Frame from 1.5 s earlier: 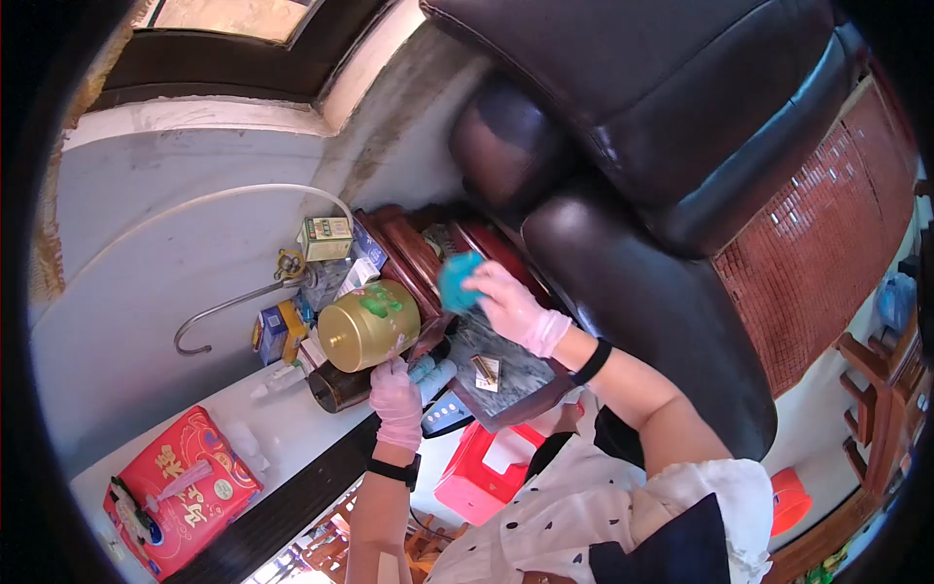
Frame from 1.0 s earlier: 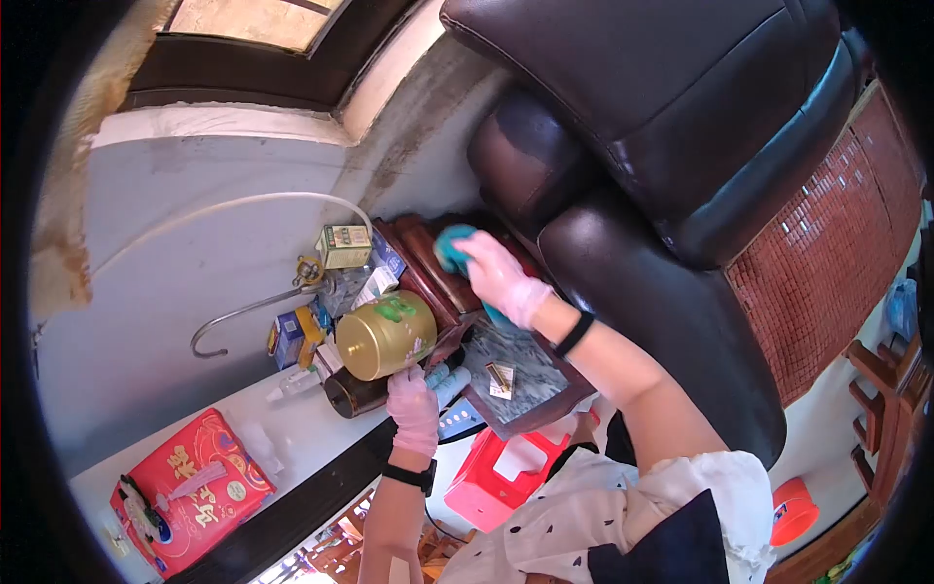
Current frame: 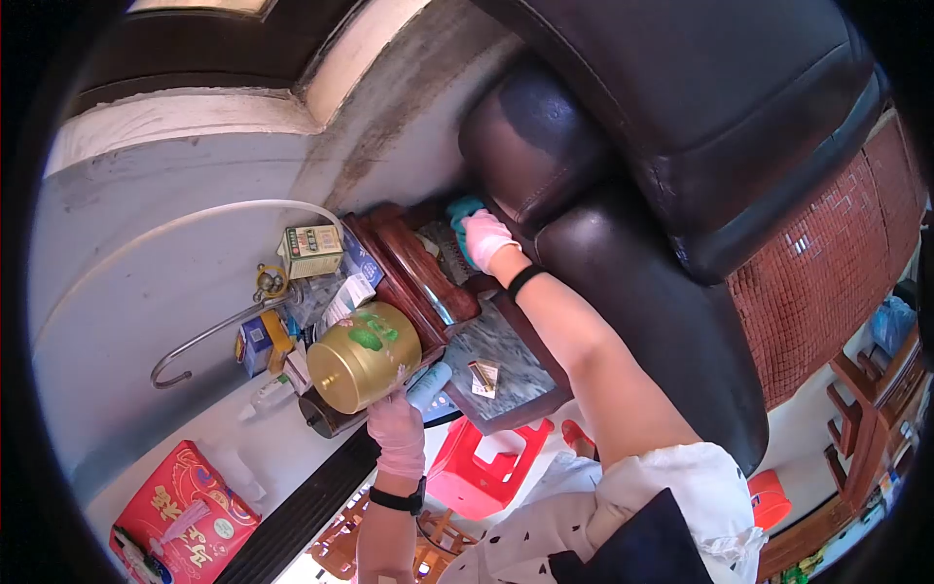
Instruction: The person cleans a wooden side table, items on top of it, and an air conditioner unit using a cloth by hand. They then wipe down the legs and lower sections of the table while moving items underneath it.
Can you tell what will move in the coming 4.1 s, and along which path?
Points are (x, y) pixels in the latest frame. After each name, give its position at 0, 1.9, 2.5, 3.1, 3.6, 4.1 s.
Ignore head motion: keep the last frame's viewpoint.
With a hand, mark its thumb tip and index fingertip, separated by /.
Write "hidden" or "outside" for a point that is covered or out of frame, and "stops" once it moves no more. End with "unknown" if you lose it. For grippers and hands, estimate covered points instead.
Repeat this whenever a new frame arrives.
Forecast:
teal cleaning cloth: (464, 222) (523, 273) (520, 268) (518, 265) (531, 318) (481, 278)
right hand: (468, 223)/(466, 212) (511, 286)/(514, 285) (524, 253)/(525, 247) (512, 298)/(513, 286) (495, 317)/(497, 306) (482, 304)/(487, 276)

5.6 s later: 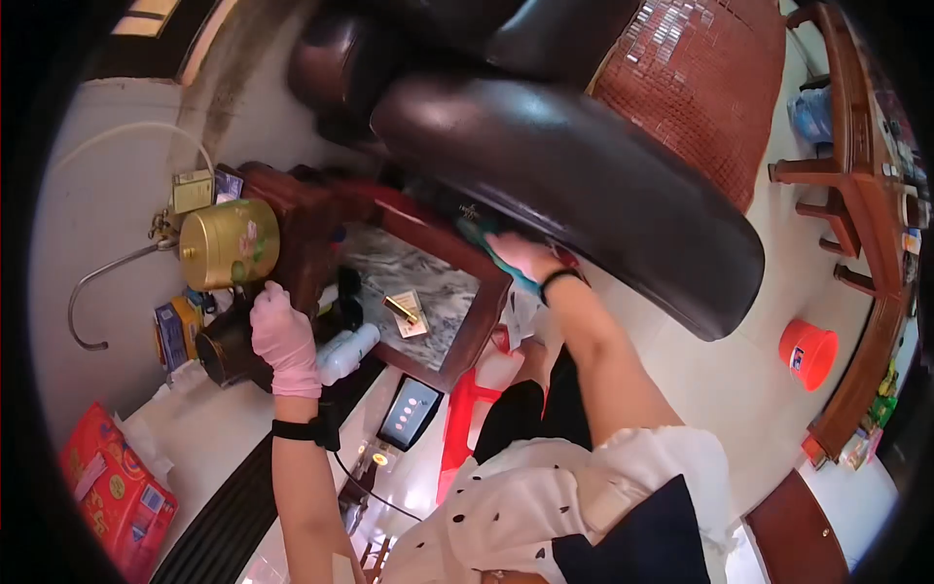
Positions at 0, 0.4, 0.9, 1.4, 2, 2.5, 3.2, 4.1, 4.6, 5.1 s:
teal cleaning cloth: (489, 247) (438, 202) (489, 270) (433, 289) (413, 401) (423, 369) (419, 373) (419, 360) stops
small card with gold lighter: (407, 312) (407, 312) (407, 312) (407, 312) (392, 317) (386, 243) stops
short white bottle: (352, 350) (352, 350) (352, 350) (352, 350) (352, 350) (352, 350) (355, 322) (348, 288) stops
tall white bottle: (334, 346) (334, 346) (334, 346) (334, 346) (334, 346) (334, 346) (334, 346) (326, 363) (329, 365) (391, 339)
left hand: (287, 298)/(277, 280) (282, 295)/(270, 281) (290, 304)/(271, 281) (502, 412)/(496, 400) (453, 370)/(416, 371) (480, 347)/(444, 339) (465, 349)/(444, 343) (328, 337)/(327, 357) (333, 338)/(332, 356) (414, 321)/(402, 333)
right hand: (490, 232)/(503, 241) (444, 217)/(452, 206) (489, 246)/(498, 249) (471, 298)/(442, 285) (401, 354)/(365, 329) (386, 265)/(356, 235) (353, 348)/(337, 318) (406, 300)/(381, 264) (486, 303)/(472, 298) (487, 308)/(476, 308)

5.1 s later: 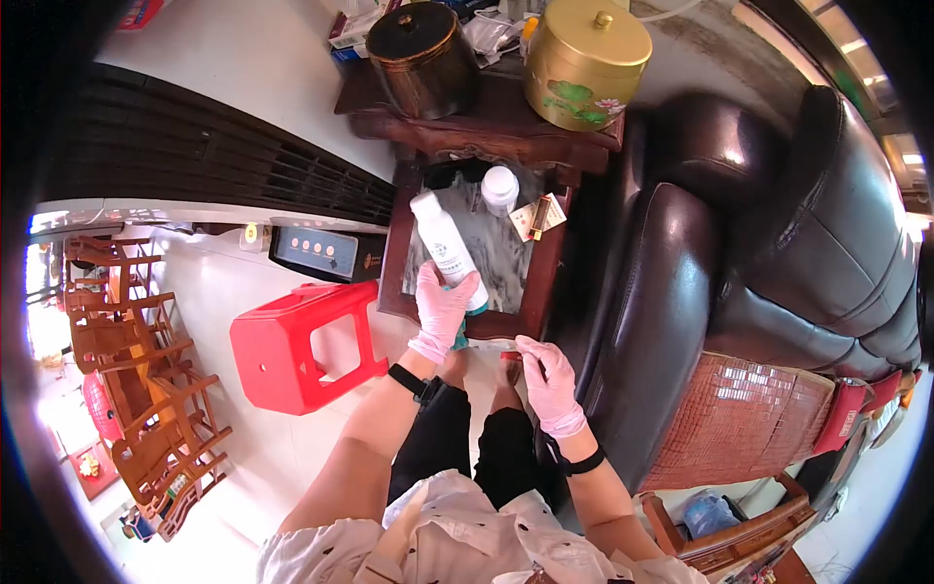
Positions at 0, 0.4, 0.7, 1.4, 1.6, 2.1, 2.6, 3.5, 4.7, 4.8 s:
teal cleaning cloth: (463, 324) (463, 324) (463, 324) (441, 290) (418, 244) (419, 182) (400, 161) (376, 162) (283, 156) (253, 158)
tall white bottle: (448, 251) (510, 246) (525, 258) stops
left hand: (475, 271)/(453, 258) (531, 267)/(503, 248) (538, 266)/(514, 239) (366, 339)/(362, 324) (347, 369)/(344, 360) (358, 374)/(356, 369) (354, 366)/(355, 360) (351, 384)/(351, 380) (317, 402)/(320, 399) (313, 400)/(316, 397)
right hand: (527, 353)/(526, 344) (539, 363)/(538, 355) (539, 364)/(536, 353) (427, 303)/(429, 273) (427, 208)/(456, 184) (389, 190)/(397, 160) (388, 184)/(385, 155) (370, 170)/(353, 145) (295, 135)/(302, 91) (268, 143)/(273, 96)

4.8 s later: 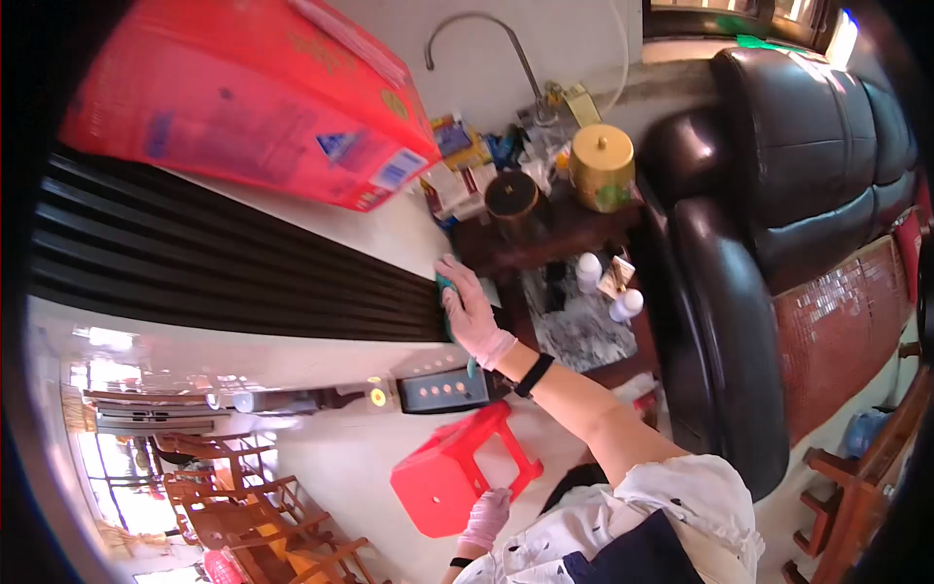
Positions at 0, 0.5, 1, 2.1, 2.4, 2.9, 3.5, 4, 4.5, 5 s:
teal cleaning cloth: (447, 299) (483, 346) (433, 454) (359, 581) (354, 565) (350, 553) (355, 549) (344, 561) (345, 539) (360, 531)
left hand: (506, 492)/(507, 490) (489, 464)/(489, 461) (399, 464)/(408, 442) (341, 570)/(339, 568) (329, 553)/(328, 551) (328, 542)/(327, 540) (342, 544)/(337, 539) (335, 557)/(331, 552) (345, 539)/(341, 534) (350, 530)/(348, 522)
right hand: (441, 291)/(433, 259) (469, 310)/(460, 304) (447, 421)/(430, 410) unknown

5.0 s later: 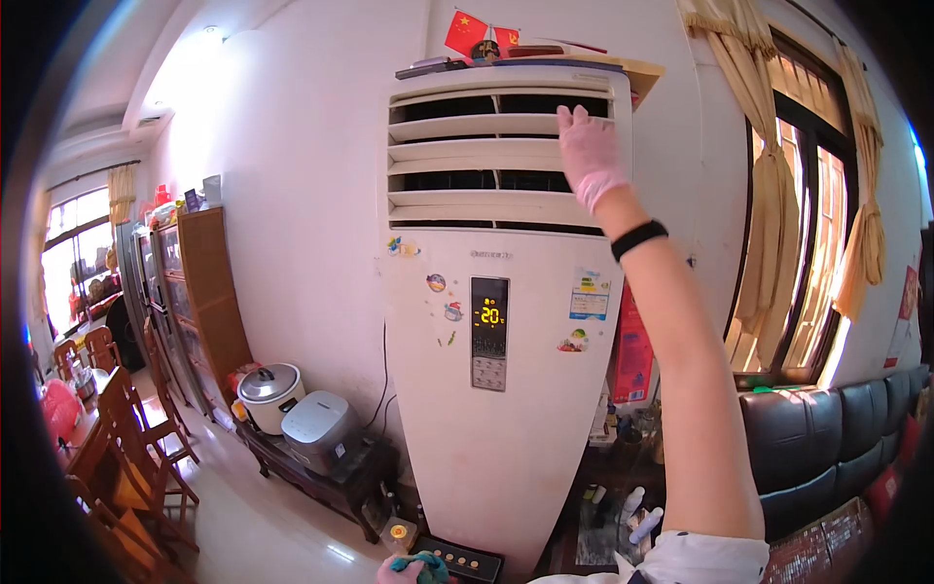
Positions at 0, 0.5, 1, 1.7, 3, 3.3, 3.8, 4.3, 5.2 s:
teal cleaning cloth: (423, 568) (484, 537) (584, 511) (601, 527) (647, 547) (644, 548) (613, 537) (622, 542) (585, 541)
left hand: (416, 562)/(417, 557) (486, 513)/(488, 511) (569, 488)/(571, 487) (611, 517)/(608, 518) (451, 481)/(411, 463) (449, 498)/(412, 476) (430, 522)/(400, 495) (433, 570)/(425, 542) (485, 582)/(482, 562)
right hand: (573, 138)/(569, 118) (494, 535)/(489, 506) (606, 500)/(598, 493) (624, 504)/(596, 508) (658, 529)/(643, 533) (651, 531)/(644, 538) (595, 545)/(611, 531) (601, 557)/(604, 544) (592, 522)/(593, 522)

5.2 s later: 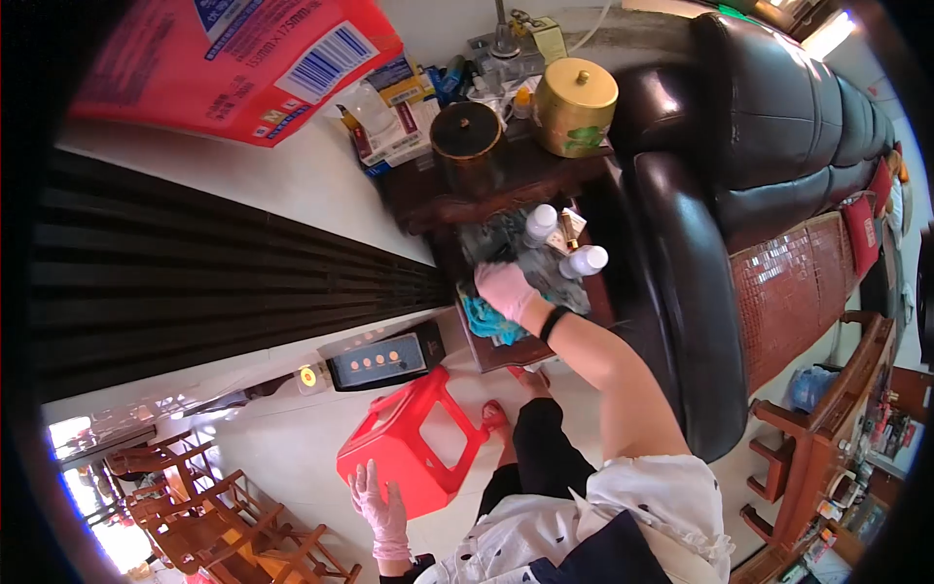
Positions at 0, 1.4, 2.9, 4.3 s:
teal cleaning cloth: (492, 318) (512, 269) (505, 289) (491, 268)
slim cream-colored tube: (429, 248) (429, 248) (563, 291) (562, 287)
black sunglasses: (492, 255) (579, 295) stops
left hand: (394, 482)/(370, 460) (410, 467)/(397, 445) (450, 461)/(445, 444) (460, 466)/(455, 448)
right hand: (489, 279)/(490, 276) (470, 262)/(471, 247) (549, 292)/(574, 277) (468, 271)/(462, 255)

